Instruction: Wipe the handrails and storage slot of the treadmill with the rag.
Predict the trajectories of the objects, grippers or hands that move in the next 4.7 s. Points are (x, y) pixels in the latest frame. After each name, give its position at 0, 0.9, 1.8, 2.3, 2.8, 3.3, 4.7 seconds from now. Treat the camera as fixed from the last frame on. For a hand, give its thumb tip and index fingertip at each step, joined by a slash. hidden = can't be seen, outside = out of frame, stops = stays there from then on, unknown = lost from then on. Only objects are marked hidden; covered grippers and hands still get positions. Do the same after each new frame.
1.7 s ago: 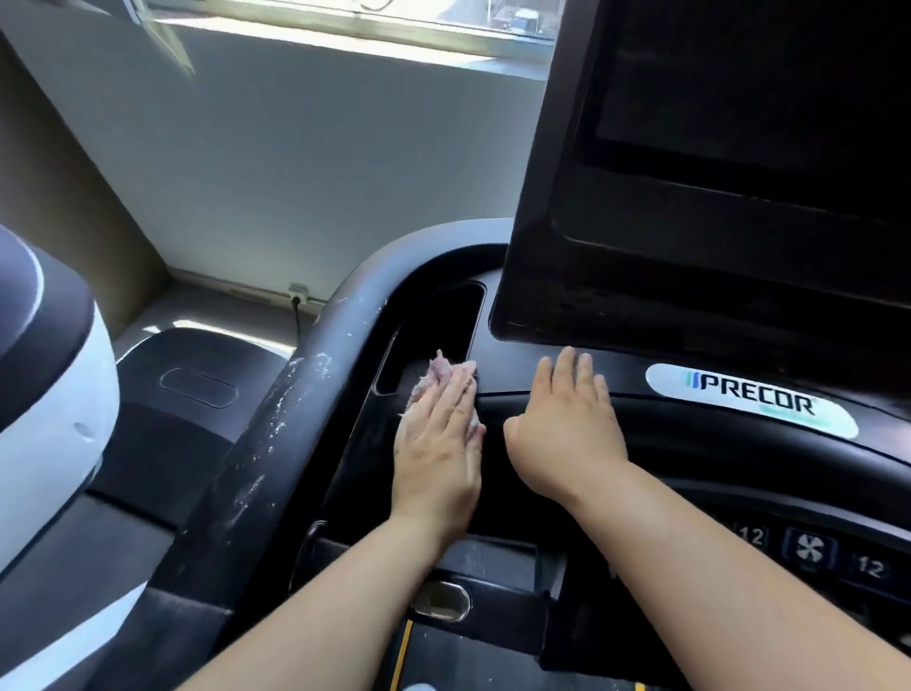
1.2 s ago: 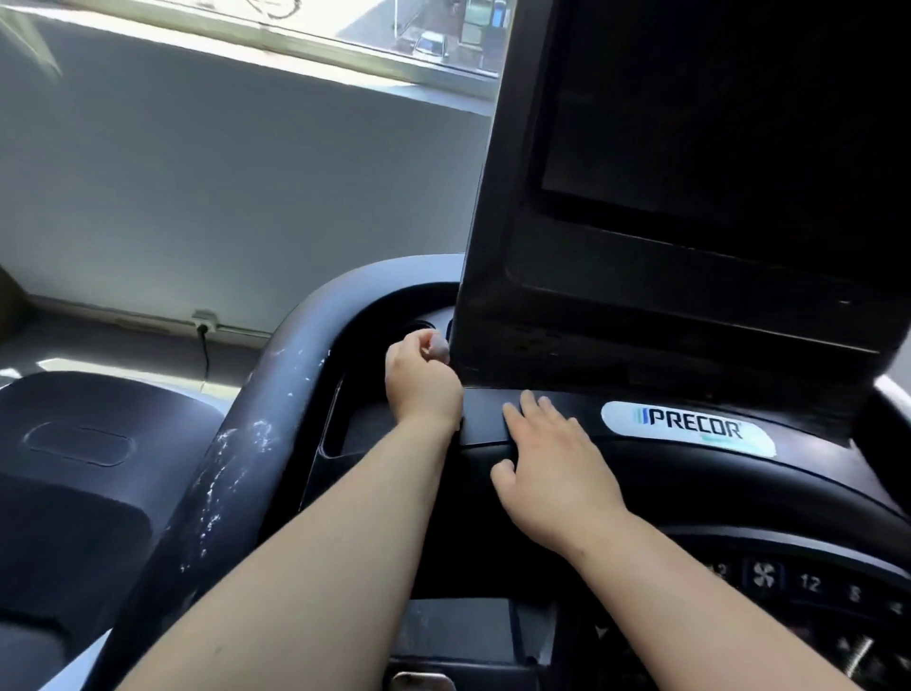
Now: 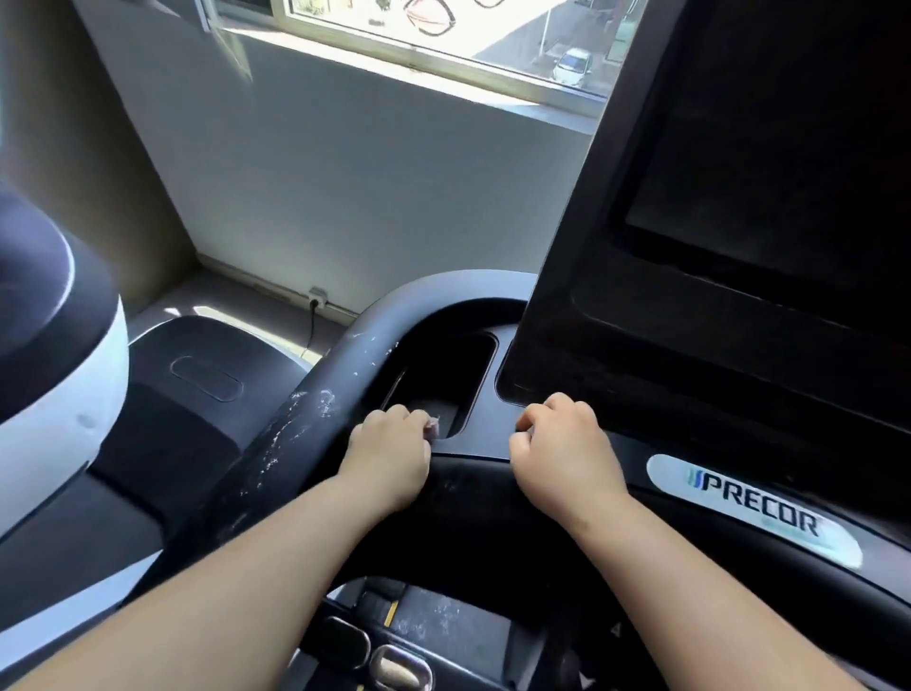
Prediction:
pink-grey rag: (430, 426) (406, 411) (454, 420) (477, 347) (492, 347) hidden outside
left hand: (420, 433)/(435, 427) (388, 436)/(390, 439) (445, 425)/(453, 438) (475, 351)/(472, 356) (479, 341)/(474, 347) (416, 399)/(419, 383) outside
right hand: (526, 428)/(519, 430) (522, 434)/(511, 430) (519, 433)/(518, 433) (519, 432)/(521, 431) (520, 433)/(522, 432) (522, 430)/(522, 430) outside

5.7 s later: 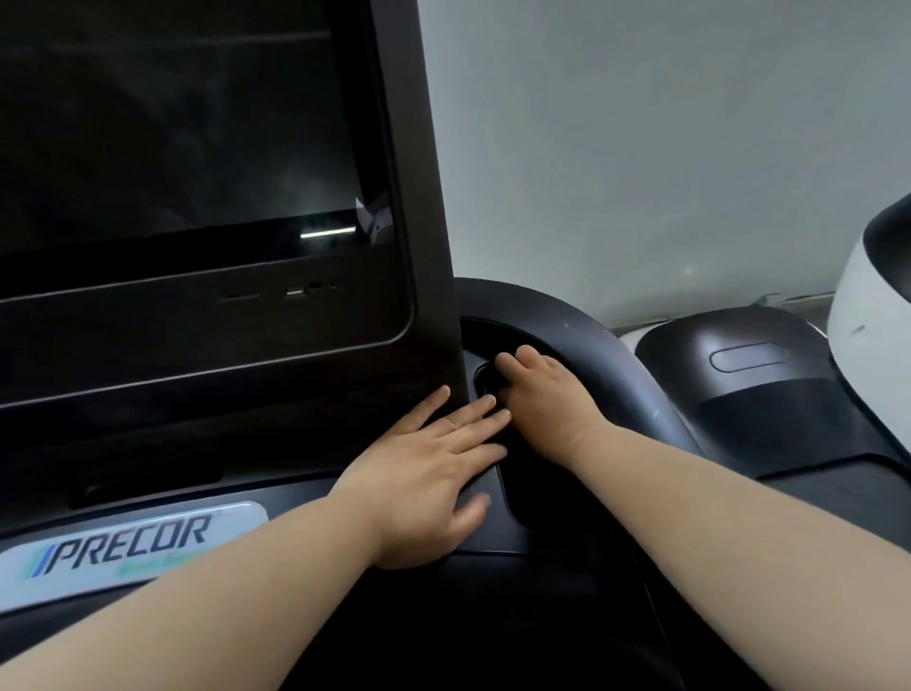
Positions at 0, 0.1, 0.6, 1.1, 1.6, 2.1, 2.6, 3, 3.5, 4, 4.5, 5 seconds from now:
pink-grey rag: hidden hidden (557, 503) (530, 485) (592, 541) (470, 304) (452, 268) (533, 329) (480, 307) (633, 417) (470, 285) (656, 390)
left hand: (503, 485)/(523, 429) (503, 485)/(520, 429) (501, 486)/(521, 430) (500, 489)/(524, 423) (498, 478)/(512, 409) (448, 430)/(457, 341) (449, 434)/(458, 345) (448, 432)/(457, 346) (447, 435)/(455, 350) (470, 457)/(482, 421) (479, 464)/(504, 431) (492, 456)/(504, 424)
right hand: (526, 421)/(526, 420) (535, 440)/(537, 433) (571, 479)/(570, 473) (535, 500)/(526, 507) (618, 517)/(552, 530) (483, 314)/(467, 297) (447, 291)/(416, 277) (537, 354)/(499, 339) (484, 335)/(473, 269) (619, 442)/(642, 377) (475, 273)/(475, 291) (665, 382)/(660, 392)

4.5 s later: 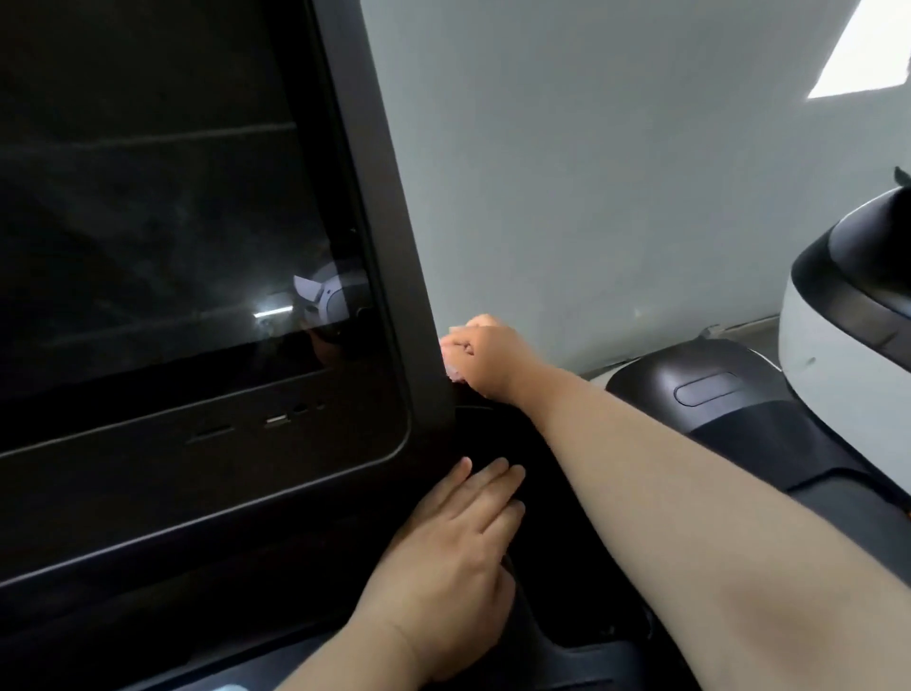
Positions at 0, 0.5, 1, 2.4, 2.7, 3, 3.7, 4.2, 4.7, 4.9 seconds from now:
pink-grey rag: (453, 368) (657, 455) (633, 430) hidden (683, 571) (740, 516) (657, 511) outside outside outside
left hand: (498, 576)/(515, 527) (511, 565)/(514, 520) (571, 475)/(590, 416) outside/(848, 686) (840, 599)/(760, 577) (754, 504)/(731, 491) (700, 541)/(643, 496) outside outside outside
right hand: (457, 355)/(458, 372) (664, 446)/(661, 457) (653, 436)/(640, 401) outside outside outside outside outside outside outside

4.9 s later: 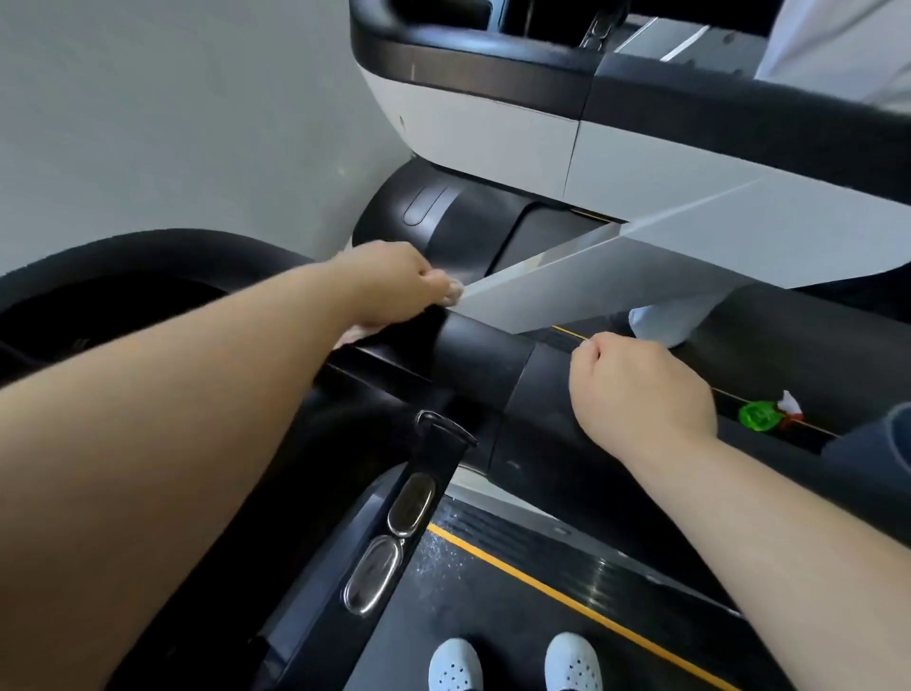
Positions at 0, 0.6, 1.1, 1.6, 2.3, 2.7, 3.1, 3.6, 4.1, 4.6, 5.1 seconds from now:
pink-grey rag: (356, 333) (353, 288) (469, 374) (566, 337) (435, 298) (452, 356) (355, 460) hidden hidden hidden hidden
left hand: (453, 283)/(419, 309) (344, 300)/(323, 253) (482, 392)/(424, 345) (561, 315)/(546, 345) (423, 301)/(429, 287) (476, 370)/(400, 340) (320, 390)/(330, 392) unknown
right hand: (604, 332)/(600, 367) (612, 338)/(607, 378) (602, 332)/(588, 362) (632, 322)/(598, 348) (639, 319)/(599, 323) (605, 316)/(566, 326) (305, 388)/(280, 420) unknown

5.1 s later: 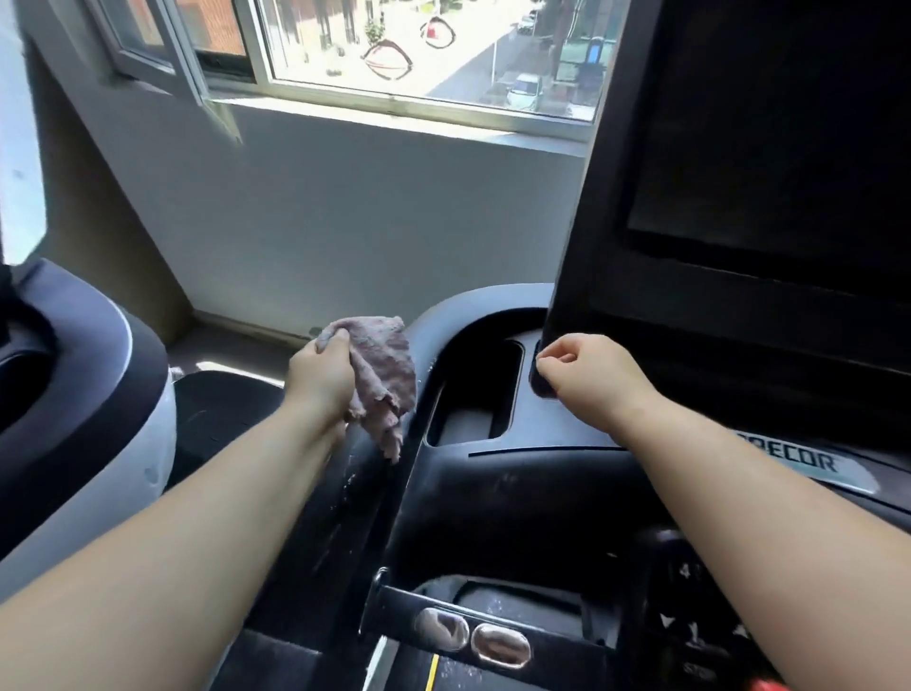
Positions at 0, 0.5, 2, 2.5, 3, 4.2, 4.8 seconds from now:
pink-grey rag: (374, 378) (392, 305) (545, 286) (456, 310) (541, 295) (393, 401) (425, 365)
left hand: (342, 332)/(359, 341) (373, 290)/(389, 270) (545, 325)/(564, 281) (472, 340)/(475, 295) (553, 318)/(551, 296) (428, 417)/(371, 405) (422, 323)/(403, 332)
right hand: (548, 362)/(534, 373) (615, 305)/(598, 287) (569, 255)/(589, 200) (572, 259)/(589, 200) (568, 260)/(587, 203) (491, 348)/(463, 316) (506, 389)/(481, 381)

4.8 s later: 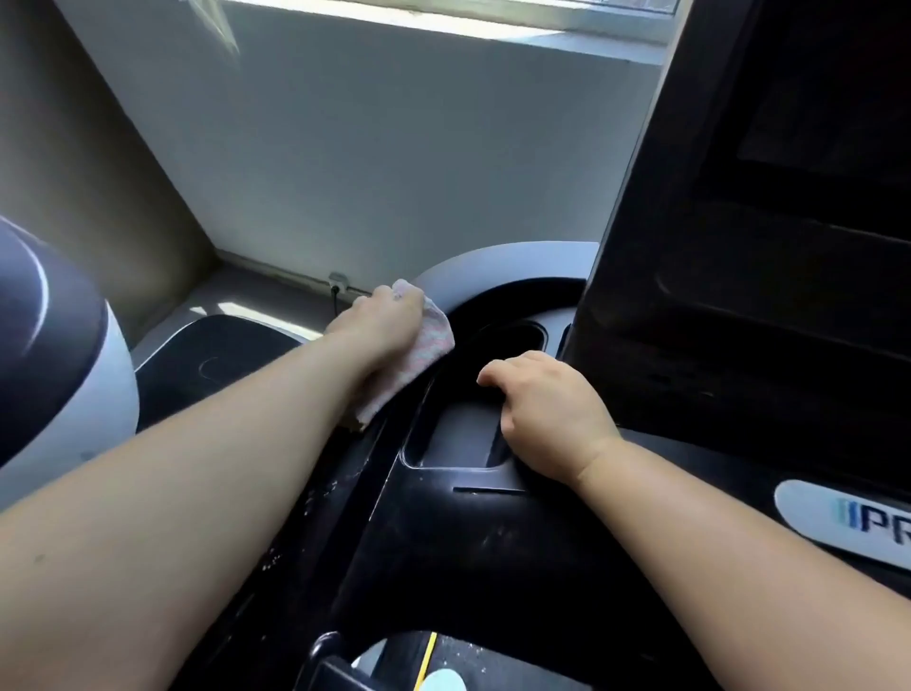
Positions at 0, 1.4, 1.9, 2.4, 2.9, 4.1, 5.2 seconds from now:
pink-grey rag: (414, 346) (273, 549) (450, 536) (448, 533) (318, 590) (204, 552) (267, 464)
left hand: (409, 293)/(389, 300) (376, 527)/(393, 460) (531, 518)/(534, 453) (528, 556)/(526, 465) (359, 661)/(351, 599) (197, 545)/(211, 584) (287, 442)/(304, 465)
right hand: (512, 397)/(481, 380) (509, 409)/(479, 412) (562, 398)/(517, 386) (553, 407)/(511, 396) (382, 380)/(358, 350) (307, 483)/(274, 445) (311, 478)/(280, 431)

